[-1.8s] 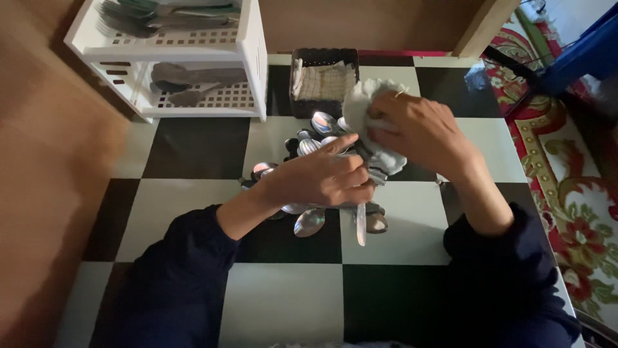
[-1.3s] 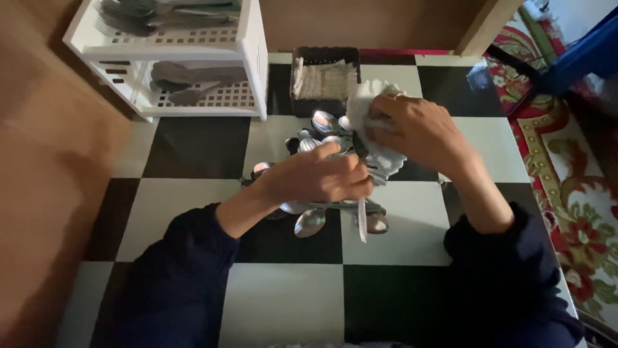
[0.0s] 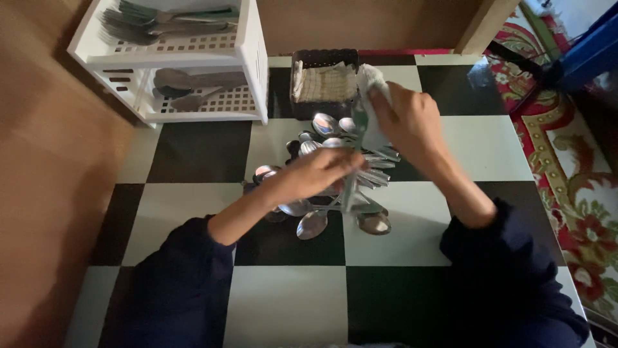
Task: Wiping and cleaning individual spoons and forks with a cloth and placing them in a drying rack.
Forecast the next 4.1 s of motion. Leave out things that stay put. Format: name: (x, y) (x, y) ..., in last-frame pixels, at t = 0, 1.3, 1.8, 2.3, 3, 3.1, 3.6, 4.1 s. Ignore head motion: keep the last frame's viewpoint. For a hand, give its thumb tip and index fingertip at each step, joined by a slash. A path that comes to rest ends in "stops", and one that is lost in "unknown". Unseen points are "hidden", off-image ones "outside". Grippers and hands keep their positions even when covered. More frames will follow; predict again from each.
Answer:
pale green-white cloth: (374, 102) (354, 123) (368, 120) (329, 135) (344, 151) (338, 143) (363, 104) (319, 99)
steel spoon: (354, 159) (336, 126) (346, 149) (313, 112) (310, 110) (316, 113) (329, 121) (319, 120)
left hand: (357, 160)/(361, 167) (329, 127)/(331, 118) (342, 158)/(337, 150) (318, 118)/(328, 119) (310, 107)/(319, 113) (317, 109)/(324, 118) (337, 128)/(312, 117) (321, 127)/(324, 144)
right hand: (371, 97)/(383, 108) (364, 140)/(367, 132) (383, 135)/(379, 122) (370, 144)/(329, 125) (374, 162)/(344, 145) (360, 165)/(337, 139) (371, 94)/(378, 103) (336, 115)/(333, 101)

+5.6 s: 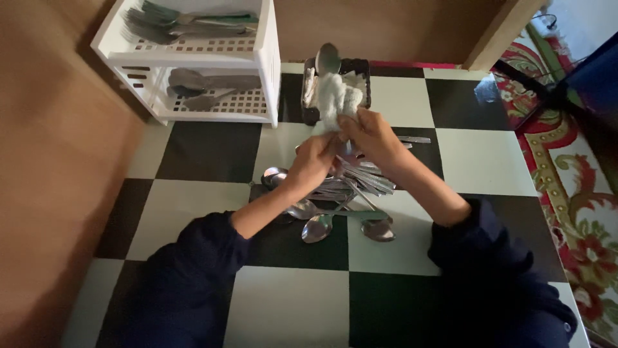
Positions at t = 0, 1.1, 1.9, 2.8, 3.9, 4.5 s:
pale green-white cloth: (337, 102) (388, 104) (318, 159) (390, 66) (345, 146) (381, 162)
steel spoon: (330, 97) (324, 153) (312, 111) (349, 160) (324, 103) (319, 141)
left hand: (345, 137)/(350, 149) (334, 151)/(337, 143) (314, 105)/(320, 113) (349, 157)/(349, 148) (335, 129)/(332, 128) (339, 150)/(338, 149)
right hand: (344, 119)/(345, 132) (402, 116)/(397, 105) (344, 174)/(315, 152) (408, 69)/(384, 79) (347, 141)/(350, 151) (368, 147)/(383, 162)

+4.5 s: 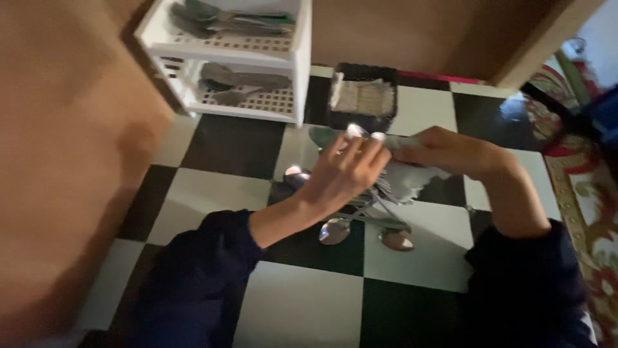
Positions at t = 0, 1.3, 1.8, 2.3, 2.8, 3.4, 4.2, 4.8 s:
pale green-white cloth: (410, 169) (431, 157) (429, 156) (433, 154) (432, 150) (408, 146) (389, 152) (398, 121)
steel spoon: (359, 141) (243, 83) (250, 78) stops
steel spoon: hidden (378, 148) (378, 148) (378, 148) (382, 150) (387, 118) (386, 139) (381, 154)
left hand: (373, 152)/(373, 151) (254, 89)/(252, 83) (261, 80)/(259, 79) (296, 124)/(293, 120) (379, 164)/(378, 145) (388, 126)/(389, 118) (376, 171)/(377, 185) (375, 165)/(373, 193)
right hand: (400, 153)/(412, 169) (425, 148)/(439, 154) (424, 149)/(438, 158) (428, 147)/(441, 152) (428, 147)/(435, 146) (420, 127)/(419, 133) (397, 136)/(388, 131) (395, 129)/(405, 109)

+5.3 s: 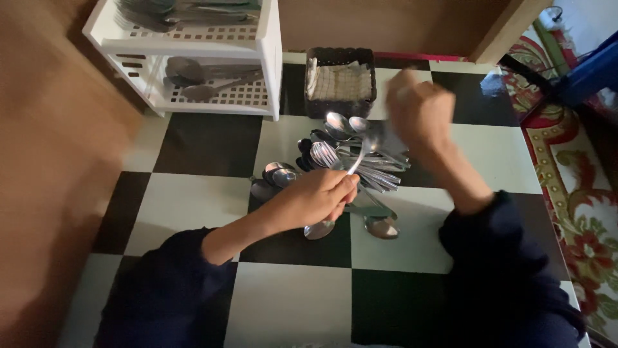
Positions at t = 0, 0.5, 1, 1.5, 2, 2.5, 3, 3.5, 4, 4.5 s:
pale green-white cloth: (394, 130) (353, 146) (381, 107) (370, 120) (368, 125) (389, 86) (356, 131) (429, 85) (353, 134) hidden
steel spoon: (361, 158) (347, 165) (339, 142) (353, 160) (352, 143) (341, 145) (355, 168) (355, 128) (351, 153) (339, 151)
left hand: (356, 177)/(342, 204) (344, 176)/(334, 207) (336, 151)/(333, 184) (349, 176)/(338, 203) (345, 155)/(339, 186) (337, 166)/(327, 183) (356, 189)/(341, 199) (344, 154)/(357, 169) (352, 164)/(343, 163) (345, 160)/(337, 161)
right hand: (400, 90)/(406, 92) (344, 135)/(351, 137) (392, 84)/(378, 101) (377, 95)/(372, 122) (400, 73)/(353, 112) (385, 91)/(393, 79) (363, 120)/(365, 128) (457, 49)/(433, 66) (357, 118)/(353, 123) (345, 122)/(343, 125)

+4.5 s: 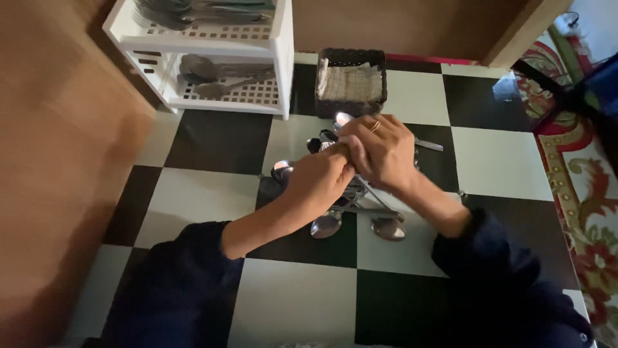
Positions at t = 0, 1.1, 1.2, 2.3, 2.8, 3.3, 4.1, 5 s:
pale green-white cloth: hidden (384, 107) (382, 125) (383, 92) (360, 139) (360, 145) (380, 177) (350, 170)
steel spoon: (351, 155) (351, 123) (353, 124) (348, 114) (365, 129) (368, 121) (347, 141) (347, 148)
left hand: (357, 163)/(348, 164) (337, 129)/(343, 146) (339, 134)/(344, 152) (339, 136)/(341, 144) (351, 151)/(358, 158) (357, 168)/(360, 182) (340, 140)/(345, 138) (346, 152)/(352, 141)
right hand: (359, 126)/(356, 129) (398, 103)/(397, 92) (399, 101)/(377, 96) (377, 114)/(378, 100) (365, 131)/(358, 131) (363, 137)/(352, 136) (369, 170)/(378, 157) (366, 158)/(360, 136)

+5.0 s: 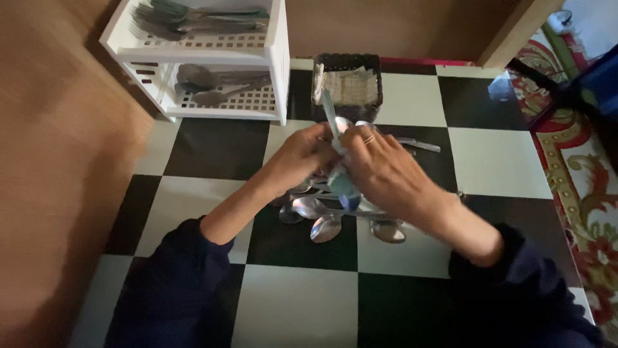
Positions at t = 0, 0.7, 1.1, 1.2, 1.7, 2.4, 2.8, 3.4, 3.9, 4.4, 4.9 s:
pale green-white cloth: (343, 172) (372, 175) (392, 157) (397, 152) (398, 154) (396, 158) (392, 152) (405, 143) (402, 143) (399, 123) (370, 149)
steel spoon: (339, 150) (344, 137) (323, 179) (299, 168) (203, 84) (222, 77) stops
steel spoon: (345, 127) (345, 127) (345, 127) (345, 127) (345, 127) (345, 127) (345, 127) (362, 131) (365, 131) (364, 118) (357, 122)
left hand: (339, 154)/(345, 143) (347, 152)/(343, 137) (327, 196)/(342, 175) (307, 174)/(312, 167) (210, 91)/(210, 96) (219, 94)/(220, 99) (322, 148)/(320, 141) (358, 138)/(356, 131) (361, 136)/(363, 132) (363, 130)/(364, 120) (350, 140)/(349, 110)
right hand: (358, 159)/(351, 138) (372, 162)/(367, 157) (396, 143)/(399, 142) (404, 141)/(403, 136) (403, 140)/(403, 139) (396, 142)/(401, 136) (396, 133)/(398, 128) (411, 124)/(413, 121) (409, 126)/(413, 120) (405, 102)/(403, 97) (367, 126)/(363, 124)

